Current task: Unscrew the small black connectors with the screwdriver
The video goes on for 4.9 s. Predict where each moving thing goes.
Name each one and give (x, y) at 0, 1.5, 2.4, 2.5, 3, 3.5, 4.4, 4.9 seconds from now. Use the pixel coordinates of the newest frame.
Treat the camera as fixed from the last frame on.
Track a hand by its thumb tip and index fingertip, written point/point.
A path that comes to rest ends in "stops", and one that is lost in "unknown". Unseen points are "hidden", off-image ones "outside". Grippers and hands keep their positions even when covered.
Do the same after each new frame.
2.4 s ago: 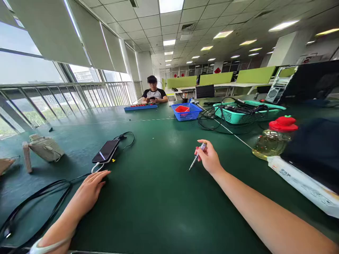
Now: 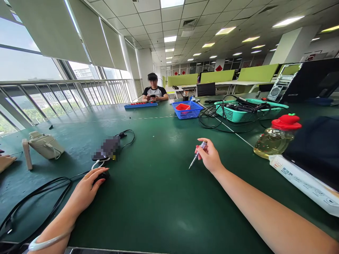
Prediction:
small silver screwdriver: (198, 155) (197, 154) (187, 165) (188, 168) (186, 166) (185, 166) stops
small black connector: (103, 176) (102, 179) (171, 153) (172, 153) (172, 155) stops
left hand: (104, 177)/(108, 169) (105, 179)/(103, 170) (171, 156)/(173, 151) (173, 155)/(175, 150) (172, 158)/(174, 150) (173, 159)/(175, 152) stops
right hand: (196, 146)/(197, 141) (195, 146)/(197, 141) (185, 166)/(180, 163) (185, 168)/(184, 170) (181, 168)/(184, 173) (179, 167)/(180, 171) (177, 170)/(181, 174) (177, 172)/(181, 174)

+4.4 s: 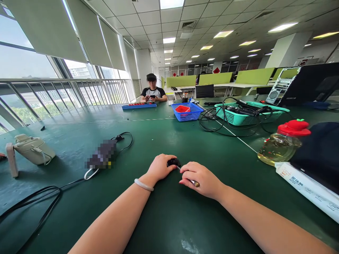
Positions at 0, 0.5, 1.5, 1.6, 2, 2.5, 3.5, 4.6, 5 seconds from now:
right hand: (180, 180)/(184, 184) (179, 182)/(184, 184) (178, 186)/(186, 184) (178, 189)/(187, 187) (179, 183)/(188, 186) (179, 187)/(186, 187) (178, 181)/(186, 186) stops

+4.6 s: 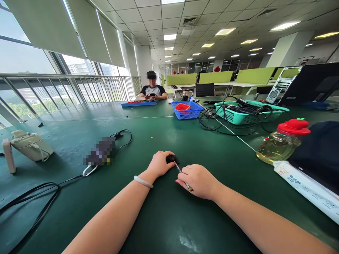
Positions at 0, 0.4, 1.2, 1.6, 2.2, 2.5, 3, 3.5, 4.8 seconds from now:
small silver screwdriver: (183, 177) (184, 176) (186, 175) (191, 165) (196, 158) stops
small black connector: (173, 159) (172, 159) (171, 159) (173, 161) (174, 162) (173, 162) (174, 163) (175, 164) (182, 170)
left hand: (173, 163)/(175, 156) (174, 163)/(174, 156) (174, 164)/(175, 156) (175, 165)/(176, 157) (178, 168)/(178, 158) (177, 168)/(178, 160) (178, 169)/(180, 162) (179, 168)/(180, 161) (177, 167)/(177, 159)
right hand: (178, 178)/(185, 183) (178, 178)/(186, 183) (181, 176)/(188, 181) (184, 167)/(185, 171) (191, 156)/(192, 160) (191, 156)/(192, 160) (192, 153)/(190, 156) (194, 152)/(193, 155) (190, 156)/(190, 161)

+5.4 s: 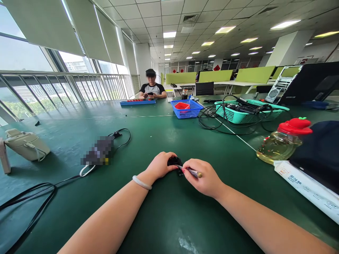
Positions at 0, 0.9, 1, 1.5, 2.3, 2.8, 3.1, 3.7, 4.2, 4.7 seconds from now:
small silver screwdriver: (190, 171) (193, 162) (193, 162) (202, 158) (199, 162) (199, 164) (198, 164) (196, 163) stops
small black connector: (180, 173) (180, 173) (180, 173) (180, 173) (179, 169) (177, 174) (140, 187) (84, 193) hidden hidden
small black connector: (174, 162) (175, 161) (175, 161) (175, 160) hidden hidden hidden (95, 184) stops
left hand: (177, 167)/(177, 158) (177, 166)/(177, 158) (177, 166)/(178, 157) (170, 155)/(174, 148) (182, 175)/(186, 164) (180, 178)/(182, 173) (146, 189)/(149, 185) (87, 178)/(87, 172) (96, 170)/(97, 171) (93, 176)/(93, 174)
right hand: (185, 169)/(185, 174) (186, 160)/(187, 165) (186, 160)/(186, 165) (201, 147)/(200, 159) (196, 148)/(198, 161) (195, 149)/(198, 161) (194, 149)/(197, 161) (193, 149)/(196, 161) stops

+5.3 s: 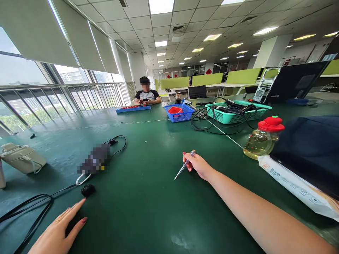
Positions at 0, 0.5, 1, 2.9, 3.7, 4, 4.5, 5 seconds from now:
small silver screwdriver: (185, 164) (185, 164) hidden (185, 164) (189, 158) (185, 172) (183, 179) (184, 179)
small black connector: (88, 190) (88, 190) hidden (101, 184) (169, 162) stops
left hand: (80, 215)/(81, 199) (76, 204)/(79, 203) (93, 177)/(90, 183) (105, 183)/(104, 179) (173, 168)/(173, 158) (175, 166)/(175, 161) stops

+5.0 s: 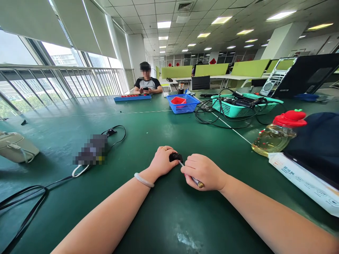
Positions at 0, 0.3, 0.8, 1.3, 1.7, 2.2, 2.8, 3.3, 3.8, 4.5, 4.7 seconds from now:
small silver screwdriver: (191, 175) (187, 178) (190, 171) (189, 174) (189, 175) (189, 174) (189, 174) (190, 169) (198, 152) (197, 150) (196, 149)
left hand: (178, 161)/(178, 155) (178, 161)/(177, 155) (178, 161)/(177, 155) (177, 161)/(177, 155) (177, 161)/(177, 155) (177, 161)/(177, 155) (177, 161)/(177, 155) (178, 161)/(176, 155) (179, 162)/(177, 155) (182, 167)/(182, 159) (184, 169)/(183, 162)
right hand: (187, 172)/(188, 177) (183, 176)/(185, 179) (182, 168)/(186, 174) (181, 171)/(188, 177) (181, 171)/(188, 177) (181, 171)/(189, 177) (181, 171)/(189, 177) (183, 167)/(189, 174) (193, 143)/(195, 154) (197, 140)/(197, 149) (199, 137)/(195, 146)

